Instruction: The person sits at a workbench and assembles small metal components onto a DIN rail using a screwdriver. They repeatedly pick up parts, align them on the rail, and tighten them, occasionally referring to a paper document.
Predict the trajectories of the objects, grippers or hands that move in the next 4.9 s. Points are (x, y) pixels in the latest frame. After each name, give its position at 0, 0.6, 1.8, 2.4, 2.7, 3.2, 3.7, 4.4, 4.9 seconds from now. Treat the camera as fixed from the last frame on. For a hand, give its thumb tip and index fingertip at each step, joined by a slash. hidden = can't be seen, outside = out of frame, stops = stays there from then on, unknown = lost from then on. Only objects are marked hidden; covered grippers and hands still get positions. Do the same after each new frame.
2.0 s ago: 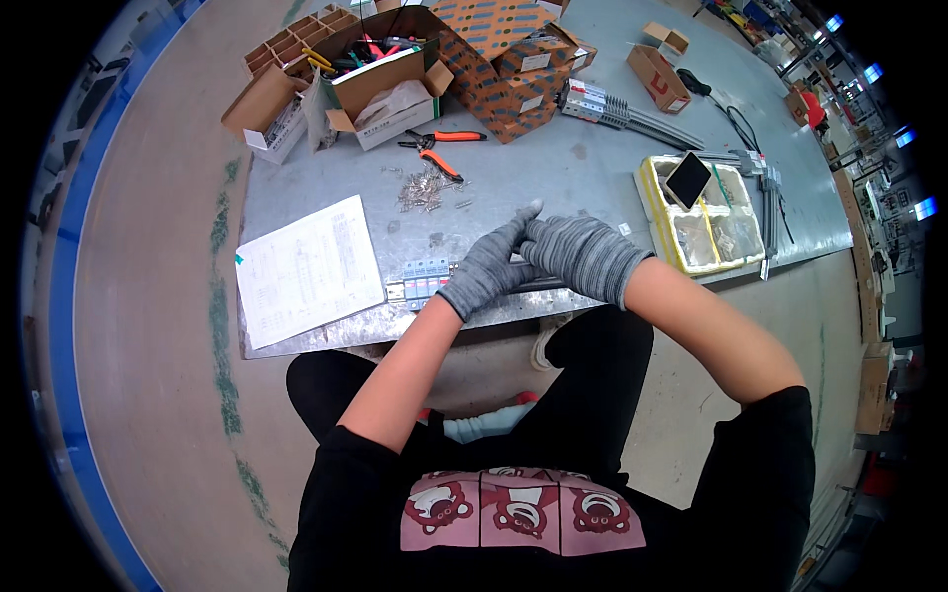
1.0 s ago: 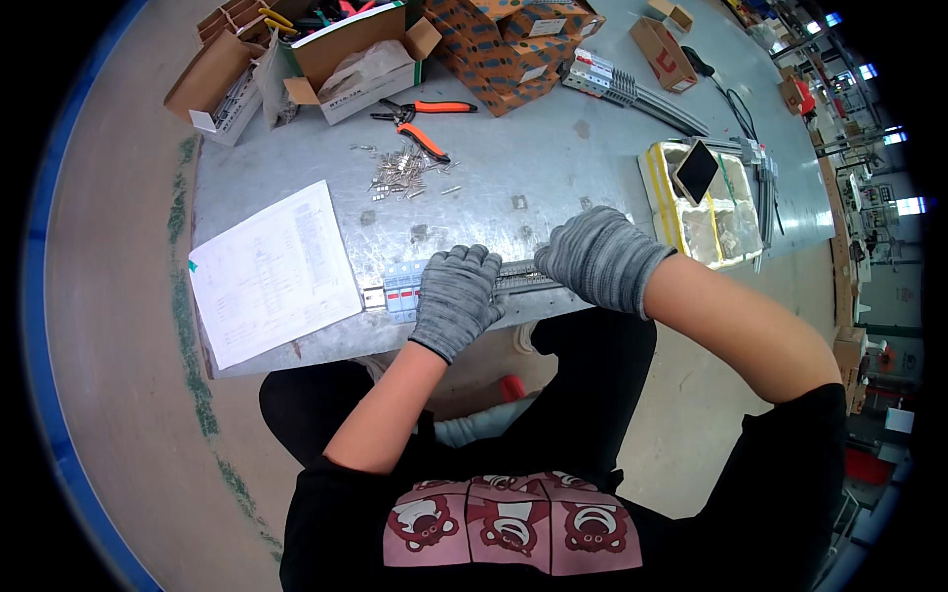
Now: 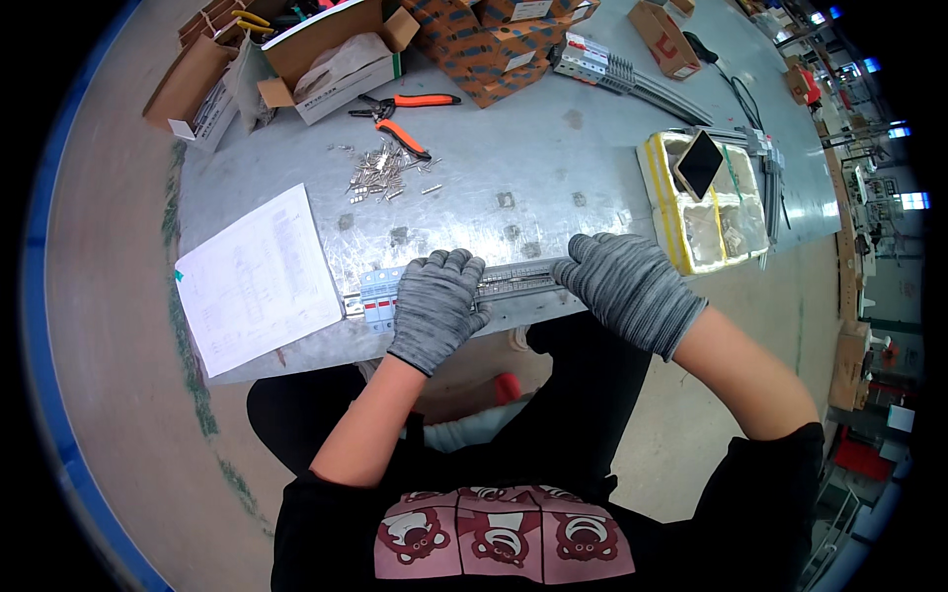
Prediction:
dark-handled screwdriver: (552, 272) (540, 276) (538, 277) (535, 278) (544, 271) (538, 276) (529, 277) (555, 271) (545, 274)
right hand: (582, 281)/(568, 272) (573, 285)/(559, 272) (561, 294)/(560, 282) (569, 288)/(557, 281) (590, 280)/(557, 268) (573, 282)/(557, 272) (562, 287)/(550, 278) (604, 279)/(567, 268) (579, 282)/(564, 274)

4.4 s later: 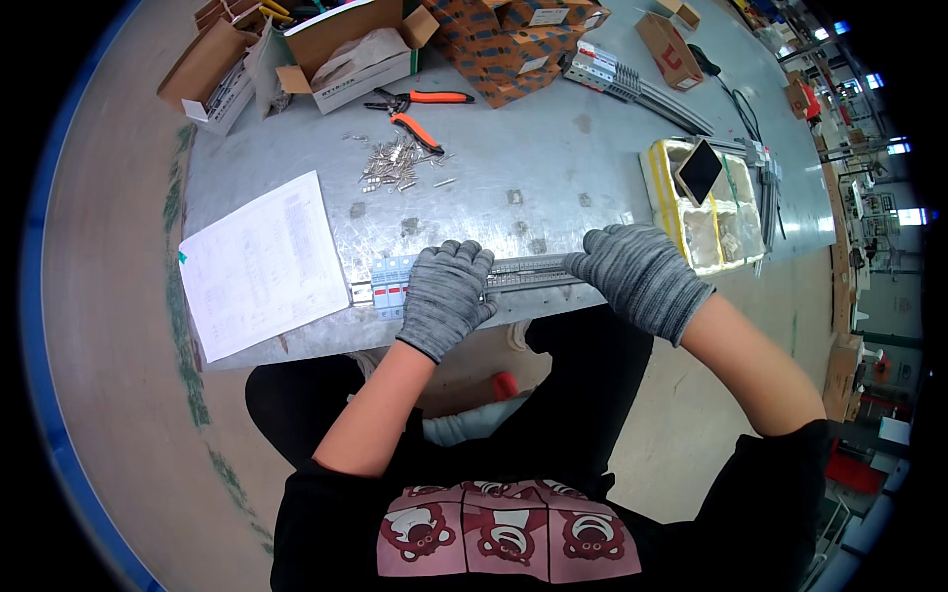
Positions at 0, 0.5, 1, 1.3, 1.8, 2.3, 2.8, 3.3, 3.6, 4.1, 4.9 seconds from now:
dark-handled screwdriver: (564, 265) (555, 267) (553, 264) (565, 264) hidden hidden hidden (626, 185) (558, 187) (542, 200) (542, 184)
left hand: (489, 298)/(483, 254) (491, 300)/(484, 254) (491, 296)/(484, 253) (490, 295)/(483, 253) (495, 298)/(485, 262) (488, 289)/(478, 253) (490, 282)/(478, 247) (480, 290)/(470, 255) (442, 297)/(433, 253) (481, 305)/(466, 260) (367, 195)/(361, 184)
right hand: (612, 274)/(576, 263) (588, 276)/(572, 268) (599, 272)/(569, 261) (605, 270)/(578, 262) (570, 285)/(568, 282) (566, 265)/(557, 261) (567, 258)/(555, 241) (616, 200)/(622, 187) (558, 202)/(561, 193) (547, 217)/(551, 206) (543, 197)/(543, 186)

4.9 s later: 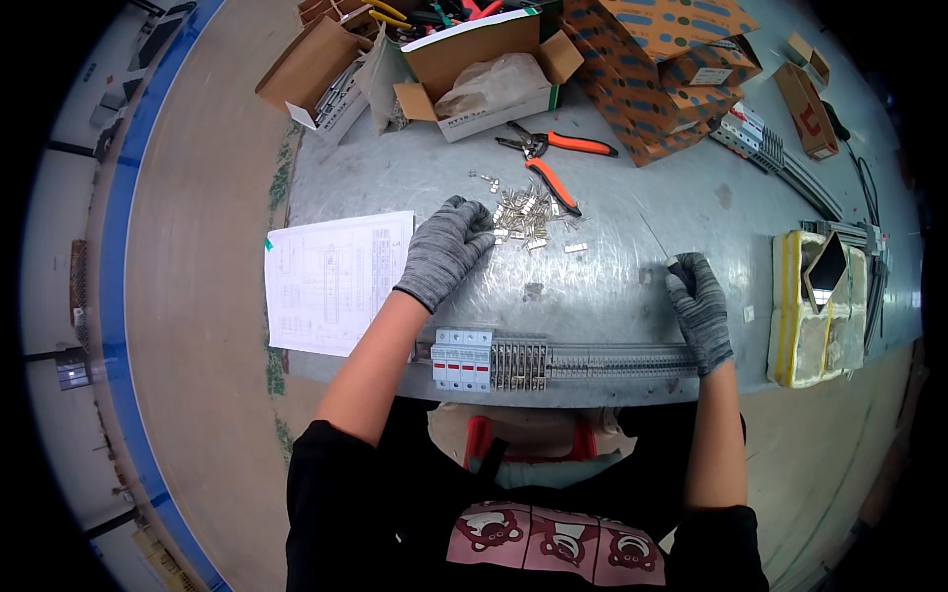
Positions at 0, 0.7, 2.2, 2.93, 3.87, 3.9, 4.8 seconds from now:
dark-handled screwdriver: (673, 262) (664, 259) (653, 273) stops
small metal jumper piece: hidden (470, 178) (588, 353) (590, 347) (601, 366) (601, 366) hidden
left hand: (488, 240)/(482, 226) (463, 199)/(461, 186) (583, 358)/(581, 357) (584, 355)/(570, 322) (560, 355)/(567, 332) (561, 355)/(566, 332) (552, 368)/(565, 356)
right hand: (670, 276)/(672, 263) (663, 269)/(666, 262) (596, 361)/(598, 357) (596, 349)/(602, 336) (620, 371)/(623, 365) (619, 371)/(623, 365) (655, 367)/(657, 358)

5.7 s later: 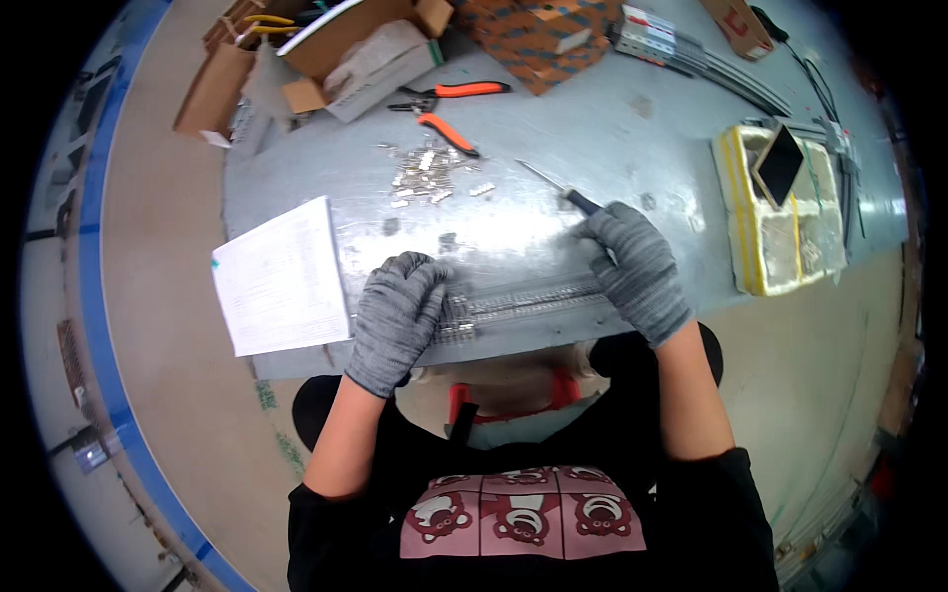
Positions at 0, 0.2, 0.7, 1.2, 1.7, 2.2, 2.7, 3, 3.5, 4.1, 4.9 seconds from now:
small metal jumper piece: hidden hidden hidden hidden hidden (395, 226) (442, 262) (514, 306) (535, 304) hidden hidden
small metal jumper piece: hidden hidden hidden hidden hidden hidden hidden hidden (606, 287) (622, 289) (553, 297)
left hand: (438, 283)/(441, 269) (405, 242)/(402, 229) (392, 208)/(390, 196) (402, 190)/(392, 182) (398, 189)/(392, 180) (388, 235)/(389, 228) (437, 273)/(431, 264) (500, 313)/(491, 297) (521, 308)/(518, 293) (523, 305)/(518, 287) (505, 318)/(502, 277)
right hand: (594, 244)/(586, 236) (588, 241)/(580, 232) (532, 215)/(528, 208) (448, 213)/(447, 202) (452, 201)/(451, 193) (460, 195)/(454, 186) (464, 187)/(458, 175) (542, 221)/(545, 214) (616, 287)/(610, 285) (635, 291)/(630, 285) (560, 312)/(563, 297)

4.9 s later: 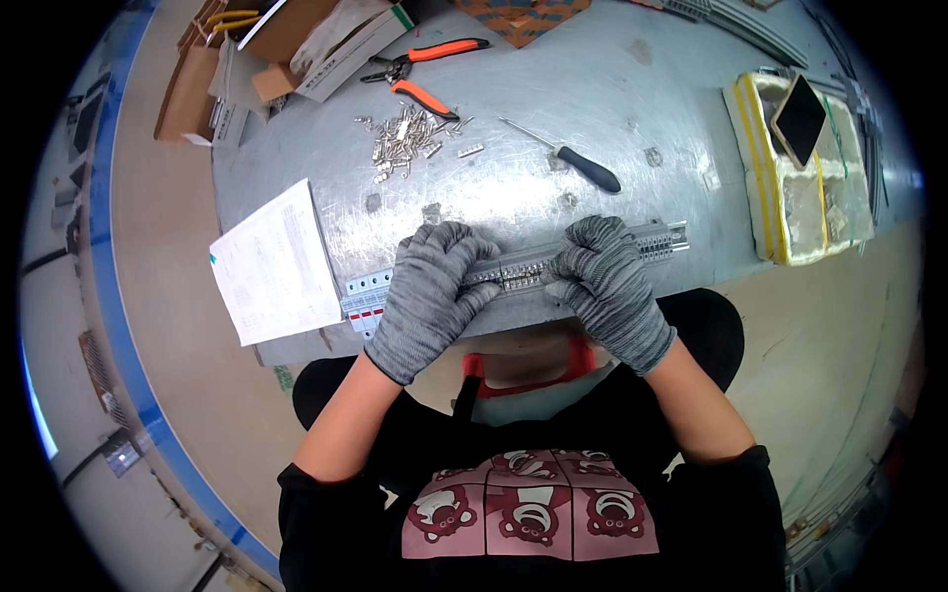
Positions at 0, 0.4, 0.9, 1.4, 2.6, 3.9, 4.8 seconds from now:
dark-handled screwdriver: (564, 154) (564, 154) (564, 154) (564, 154) (577, 290) (529, 292) (521, 299)
left hand: (496, 294)/(489, 250) (503, 301)/(491, 257) (507, 300)/(496, 255) (507, 296)/(496, 253) (517, 292)/(514, 246) stops
right hand: (556, 285)/(558, 268) (563, 279)/(562, 262) (560, 275)/(561, 259) (557, 258)/(574, 230) (628, 298)/(607, 282) (574, 307)/(546, 263) (560, 308)/(518, 258)

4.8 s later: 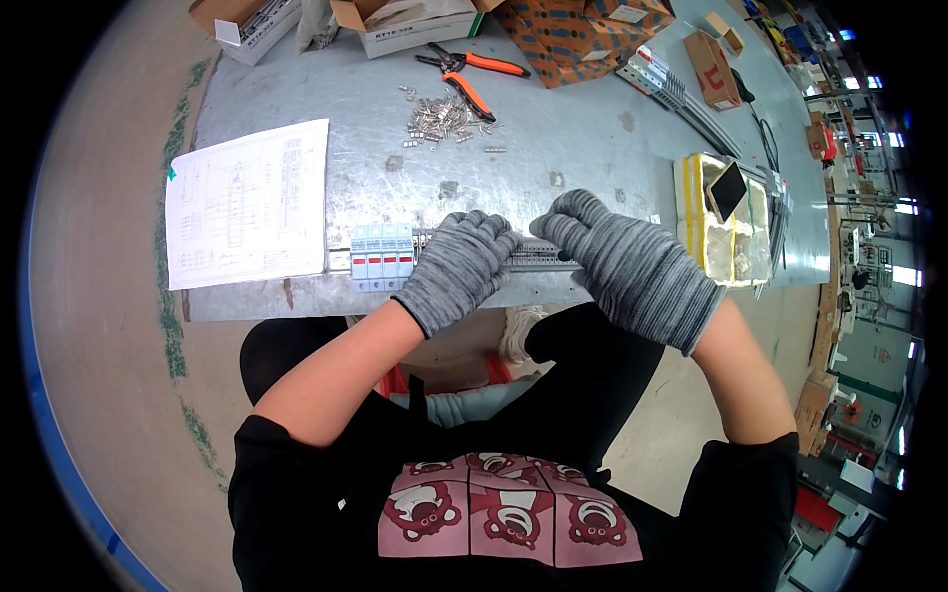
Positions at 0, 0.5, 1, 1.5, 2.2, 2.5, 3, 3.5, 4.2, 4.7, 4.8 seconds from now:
right hand: (582, 270)/(556, 228) (584, 266)/(558, 220) (599, 263)/(565, 222) (588, 266)/(565, 222) (582, 261)/(551, 210) (580, 271)/(541, 205) (596, 264)/(557, 204) (591, 272)/(554, 200) (576, 262)/(550, 201) (587, 267)/(567, 200) (586, 270)/(564, 206)

